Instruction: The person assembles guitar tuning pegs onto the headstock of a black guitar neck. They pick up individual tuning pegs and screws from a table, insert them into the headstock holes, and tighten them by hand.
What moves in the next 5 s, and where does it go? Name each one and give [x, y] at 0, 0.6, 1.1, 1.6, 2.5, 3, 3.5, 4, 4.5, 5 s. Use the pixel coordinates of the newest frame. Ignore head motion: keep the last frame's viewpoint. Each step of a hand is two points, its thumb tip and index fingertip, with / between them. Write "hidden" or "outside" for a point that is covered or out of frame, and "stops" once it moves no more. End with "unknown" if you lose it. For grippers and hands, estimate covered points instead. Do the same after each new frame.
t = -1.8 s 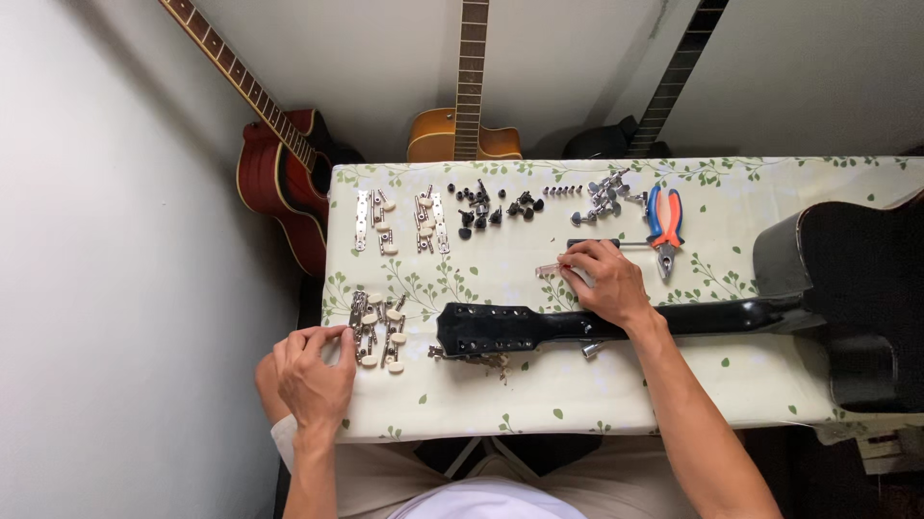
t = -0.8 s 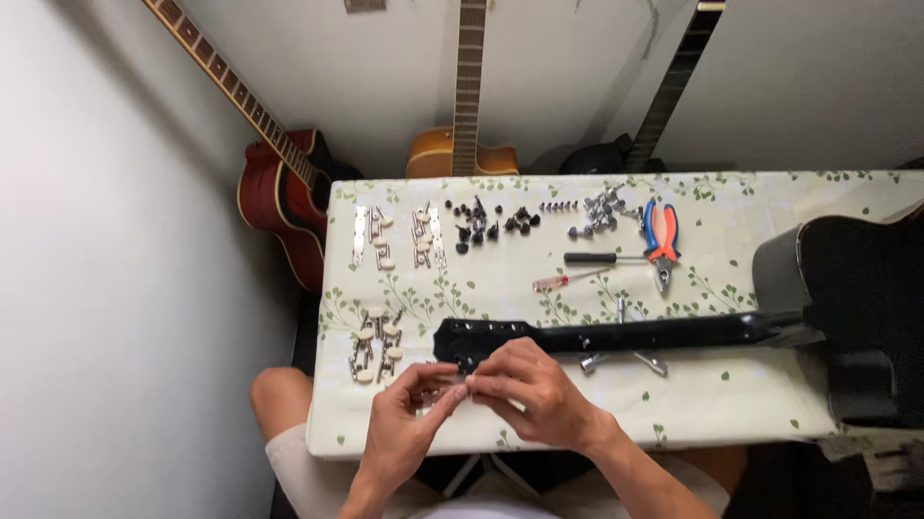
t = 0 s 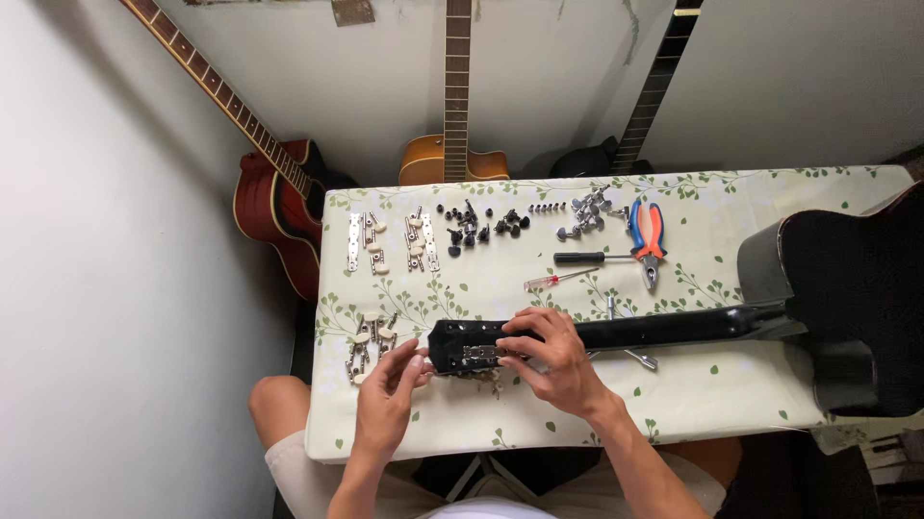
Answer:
silver metal tuner plate: [487, 352] [469, 364] [467, 366] [475, 370] [496, 368] stops
small red-handled screwdriver: [557, 278] [557, 278] [557, 278] [557, 278] [557, 278] [557, 278] [557, 278] [552, 304] [545, 335] [513, 385]
left hand: [417, 360]/[418, 341] [447, 367]/[438, 351] [450, 365]/[449, 356] [453, 371]/[450, 356] [431, 368]/[420, 347] [417, 390]/[418, 374] [464, 424]/[476, 421] [446, 422]/[441, 426] [465, 421]/[465, 415] [484, 423]/[482, 424]
right hand: [501, 359]/[500, 346] [486, 369]/[485, 353] [486, 367]/[483, 353] [490, 372]/[491, 361] [502, 398]/[499, 400] [481, 390]/[482, 395] [477, 419]/[469, 410] [552, 303]/[528, 281] [563, 315]/[570, 293] [533, 372]/[542, 348]

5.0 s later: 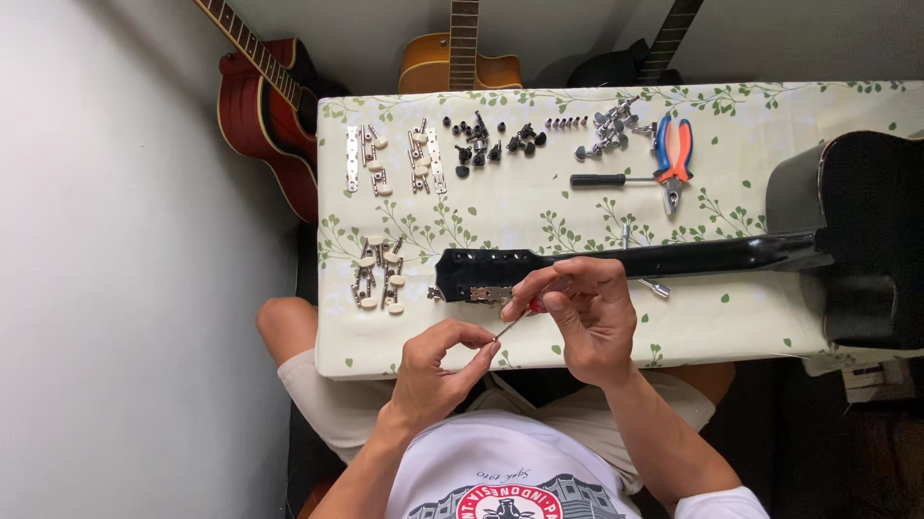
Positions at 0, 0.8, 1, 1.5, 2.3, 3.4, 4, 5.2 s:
small red-handled screwdriver: [527, 311] [527, 327] [537, 346] [524, 375] [524, 370] [522, 352] [543, 345] [509, 290]
tiny metal screw: [495, 339] [477, 335] [481, 346] [488, 371] [491, 365] [488, 339] [514, 330] hidden
left hand: [493, 347]/[491, 347] [466, 343]/[474, 337] [470, 353]/[479, 345] [481, 375]/[486, 344] [480, 364]/[483, 339] [480, 338]/[479, 329] [485, 299]/[482, 283] [467, 297]/[468, 278]
right hand: [549, 299]/[561, 275] [543, 338]/[573, 321] [543, 356]/[539, 349] [528, 380]/[492, 368] [512, 374]/[491, 363] [519, 355]/[494, 343] [534, 346]/[516, 333] [520, 291]/[508, 298]

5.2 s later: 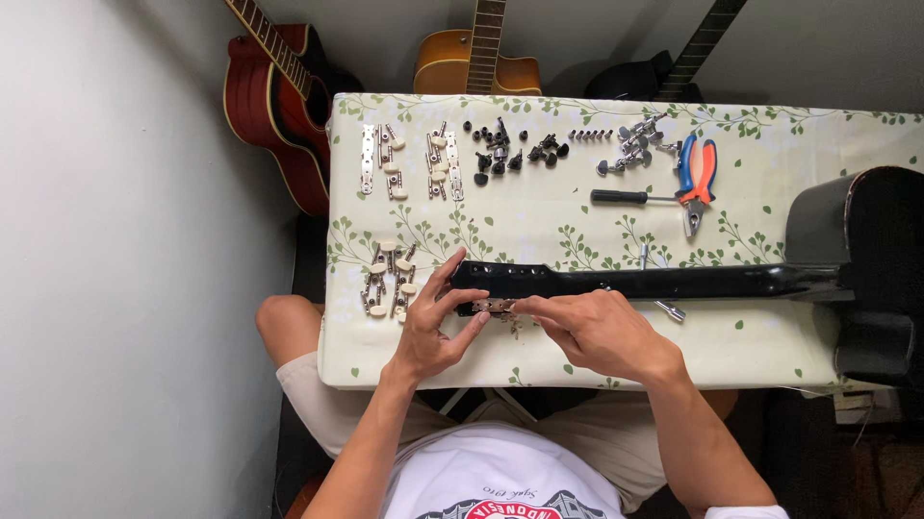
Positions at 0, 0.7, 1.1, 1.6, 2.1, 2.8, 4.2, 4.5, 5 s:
small red-handled screwdriver: [531, 311] [523, 309] hidden hidden hidden hidden [501, 310] [504, 312] [497, 308]
right hand: [543, 313]/[530, 319] [542, 312]/[530, 320] [519, 308]/[490, 307] [510, 311]/[479, 308] [506, 304]/[496, 308] [497, 310]/[484, 302] [499, 297]/[505, 299] [515, 318]/[517, 316] [513, 317]/[515, 322]

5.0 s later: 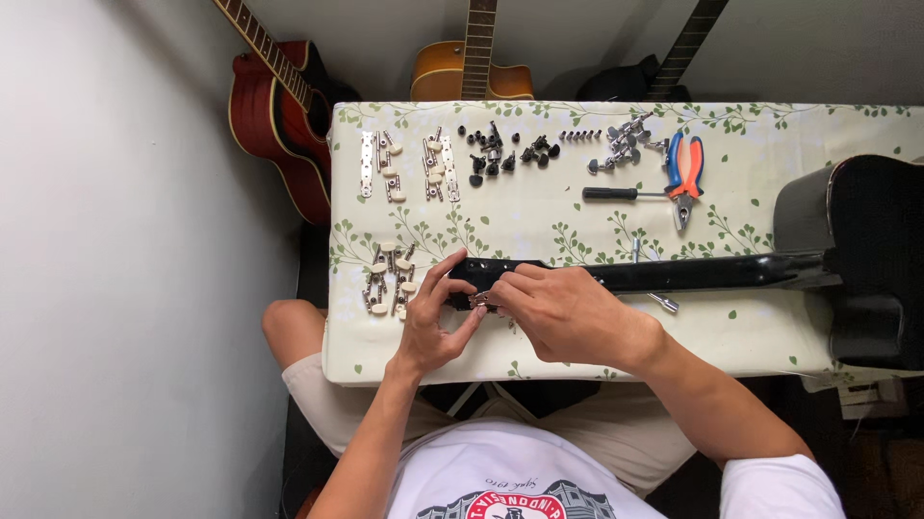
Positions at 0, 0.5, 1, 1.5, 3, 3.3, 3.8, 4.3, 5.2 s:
small red-handled screwdriver: [492, 296] [498, 297] [506, 293] [507, 292] [532, 336] [532, 340] [538, 340] [560, 337] [555, 349]
left hand: [482, 308]/[474, 294] [480, 309]/[482, 294] [479, 310]/[482, 295] [482, 310]/[481, 295] [494, 343]/[498, 335] [500, 343]/[506, 339] [502, 353]/[506, 351] [510, 351]/[514, 349] [522, 336]/[528, 333]
right hand: [508, 304]/[510, 308] [507, 310]/[512, 306] [501, 300]/[514, 288] [505, 298]/[522, 289] [519, 335]/[521, 331] [520, 333]/[525, 334] [535, 342]/[535, 339] [539, 331]/[534, 324] [526, 340]/[523, 335]

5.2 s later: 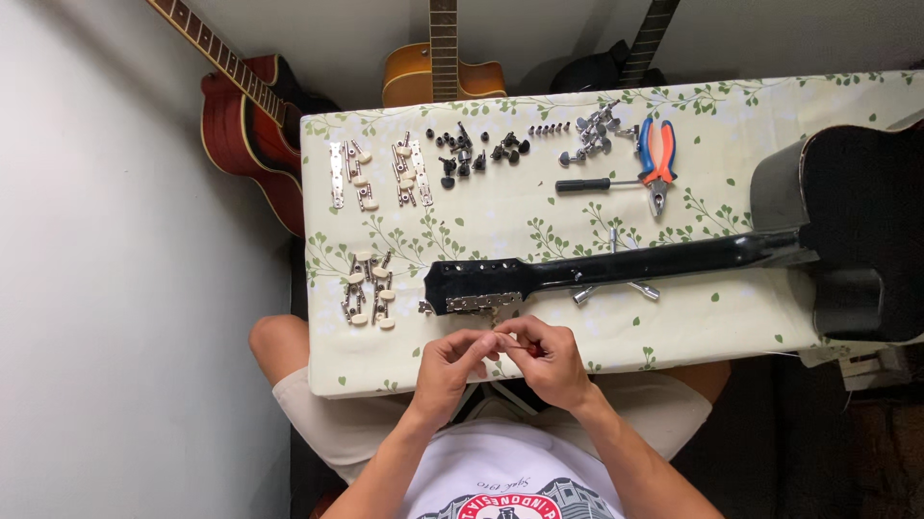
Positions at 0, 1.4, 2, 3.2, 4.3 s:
small red-handled screwdriver: [528, 347] [515, 347] [521, 357] [557, 301] hidden
left hand: [495, 336]/[502, 333] [478, 333]/[481, 333] [488, 342]/[495, 338] [504, 302]/[502, 287] [502, 304]/[504, 292]
right hand: [500, 340]/[496, 336] [516, 355]/[496, 326] [522, 365]/[493, 334] [569, 302]/[542, 302] [553, 296]/[524, 302]

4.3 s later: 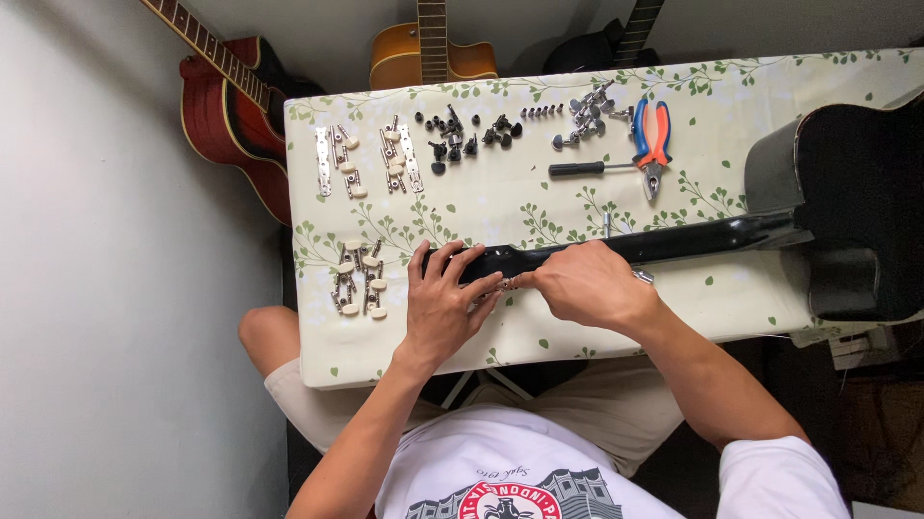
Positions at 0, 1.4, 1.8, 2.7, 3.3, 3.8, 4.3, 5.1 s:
small red-handled screwdriver: hidden [538, 276] [537, 280] [551, 277] [550, 298] [550, 307] [557, 304] [549, 325]
left hand: [499, 291]/[501, 279] [515, 284]/[514, 281] [514, 287]/[514, 282] [466, 294]/[463, 273] [477, 328]/[478, 325] [490, 319]/[489, 316] [488, 325]/[483, 324] [489, 332]/[483, 318]
right hand: [550, 282]/[521, 289] [559, 267]/[554, 279] [542, 267]/[539, 272] [542, 280]/[559, 272] [534, 302]/[528, 288] [534, 310]/[525, 313] [546, 309]/[536, 307] [542, 327]/[534, 327]

